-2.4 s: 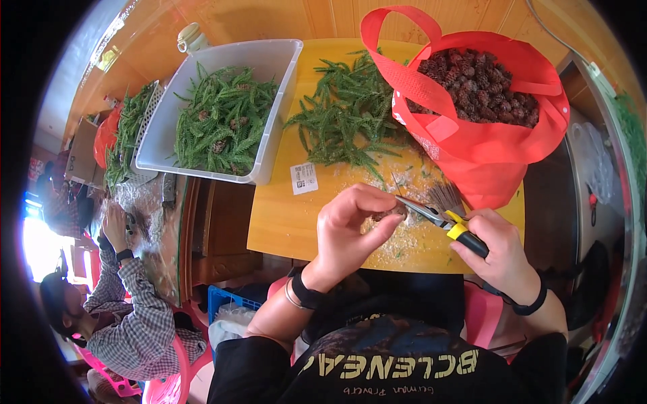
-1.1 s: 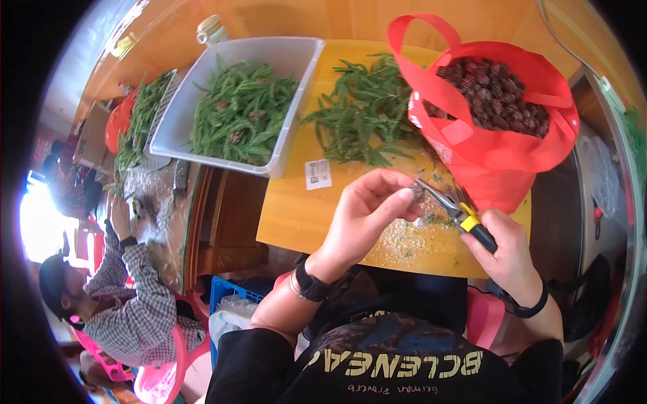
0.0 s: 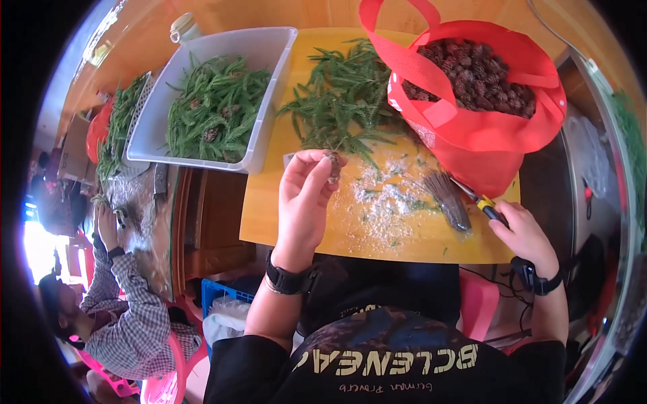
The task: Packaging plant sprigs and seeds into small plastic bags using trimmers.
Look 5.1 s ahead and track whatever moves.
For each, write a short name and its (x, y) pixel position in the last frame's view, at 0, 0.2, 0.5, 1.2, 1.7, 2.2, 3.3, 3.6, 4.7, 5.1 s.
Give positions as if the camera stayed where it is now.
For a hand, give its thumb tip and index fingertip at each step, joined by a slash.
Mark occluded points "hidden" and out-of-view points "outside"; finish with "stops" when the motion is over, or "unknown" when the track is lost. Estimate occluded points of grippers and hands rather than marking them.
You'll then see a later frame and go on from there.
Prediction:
small brown pine cone: (332, 168) (328, 168) (310, 168) (308, 163) (306, 163) (313, 164) (373, 185) (399, 197) (436, 201) (410, 194)
green pine sprig: hidden hidden hidden hidden hidden hidden hidden hidden (337, 123) (357, 168)
left hand: (323, 162)/(324, 157) (318, 162)/(320, 157) (300, 163)/(304, 157) (291, 155)/(302, 149) (293, 155)/(298, 151) (302, 157)/(307, 153) (370, 188)/(367, 171) (394, 206)/(385, 191) (330, 130)/(318, 121) (359, 165)/(362, 145)
right hand: (495, 224)/(499, 215) (488, 229)/(492, 216) (481, 219)/(482, 209) (356, 264)/(335, 260) (319, 238)/(303, 227) (392, 209)/(382, 219) (411, 203)/(399, 192) (409, 197)/(396, 178) (442, 184)/(428, 188) (420, 191)/(404, 189)

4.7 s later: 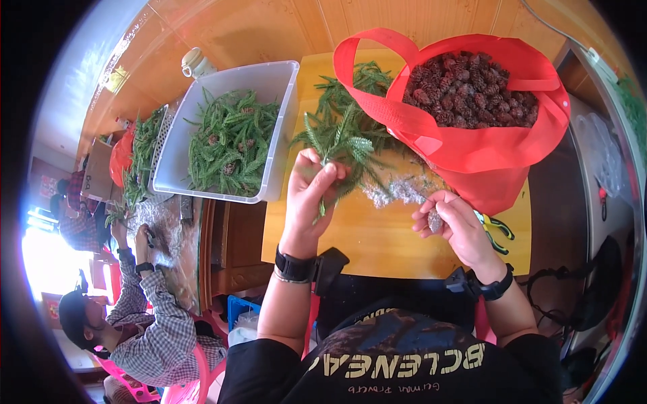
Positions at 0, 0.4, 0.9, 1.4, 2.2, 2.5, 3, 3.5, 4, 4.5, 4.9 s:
small brown pine cone: (436, 221) (404, 219) hidden hidden hidden hidden hidden hidden (427, 232) (419, 238) (407, 228)
green pine sprig: (337, 157) (358, 196) (370, 212) (377, 218) (383, 226) (386, 224) (383, 228) (386, 224) (388, 222) (394, 214) (393, 217)
left hand: (330, 165)/(320, 156) (359, 193)/(363, 174) (367, 206)/(364, 183) (379, 222)/(371, 199) (389, 237)/(368, 225) (412, 254)/(379, 208) (398, 234)/(390, 223) (377, 217)/(375, 213) (386, 218)/(379, 210) (384, 211)/(377, 202) (388, 220)/(384, 211)
right hand: (440, 204)/(427, 209) (412, 216)/(400, 214) (403, 232)/(399, 226) (415, 240)/(415, 227) (412, 252)/(414, 235) (408, 250)/(411, 233) (410, 246)/(412, 232) (414, 244)/(416, 232) (415, 240)/(420, 228) (404, 249)/(412, 228) (402, 243)/(417, 210)

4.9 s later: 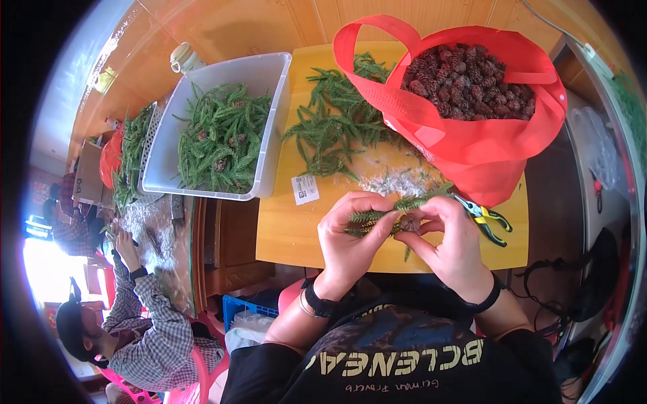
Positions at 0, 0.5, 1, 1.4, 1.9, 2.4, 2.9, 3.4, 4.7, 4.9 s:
green pine sprig: (394, 212) (397, 217) (397, 215) (398, 214) (401, 218) (400, 219) (396, 219) (394, 222) stops
left hand: (389, 215)/(384, 206) (398, 221)/(393, 214) (396, 220)/(390, 213) (398, 218)/(391, 210) (399, 223)/(395, 212) (398, 224)/(396, 214) (397, 224)/(395, 213) (391, 227)/(393, 215) (388, 230)/(384, 221) (388, 230)/(384, 221)
right hand: (403, 238)/(419, 204) (409, 227)/(429, 173) (404, 234)/(426, 205) (406, 234)/(432, 194) (406, 242)/(437, 177) (405, 246)/(439, 171) (407, 236)/(445, 172) (401, 241)/(448, 164) (400, 234)/(431, 164) (400, 233)/(428, 158)

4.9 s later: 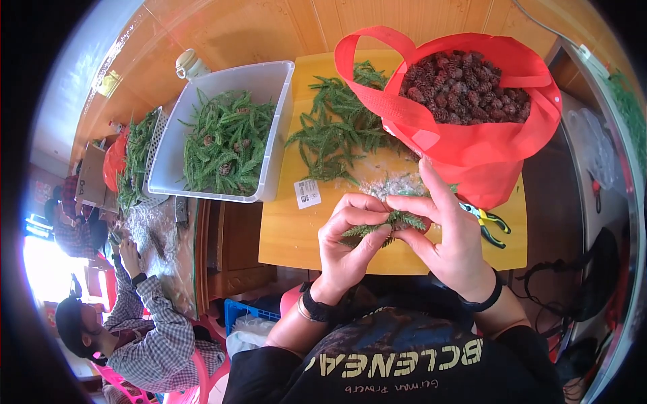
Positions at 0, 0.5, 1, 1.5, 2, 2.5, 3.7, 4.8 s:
green pine sprig: (389, 225) (388, 228) (389, 233) (387, 237) (387, 233) (387, 233) (398, 240) (404, 249)
left hand: (387, 230)/(383, 221) (388, 235)/(385, 225) (396, 242)/(382, 229) (393, 261)/(380, 232) (410, 264)/(378, 225) (402, 242)/(376, 227) (403, 252)/(395, 239) (406, 251)/(403, 241)
right hand: (399, 233)/(423, 159) (397, 236)/(424, 160) (398, 243)/(414, 169) (403, 241)/(408, 180) (403, 238)/(408, 176) (399, 241)/(407, 177) (403, 249)/(411, 225) (416, 239)/(423, 197)

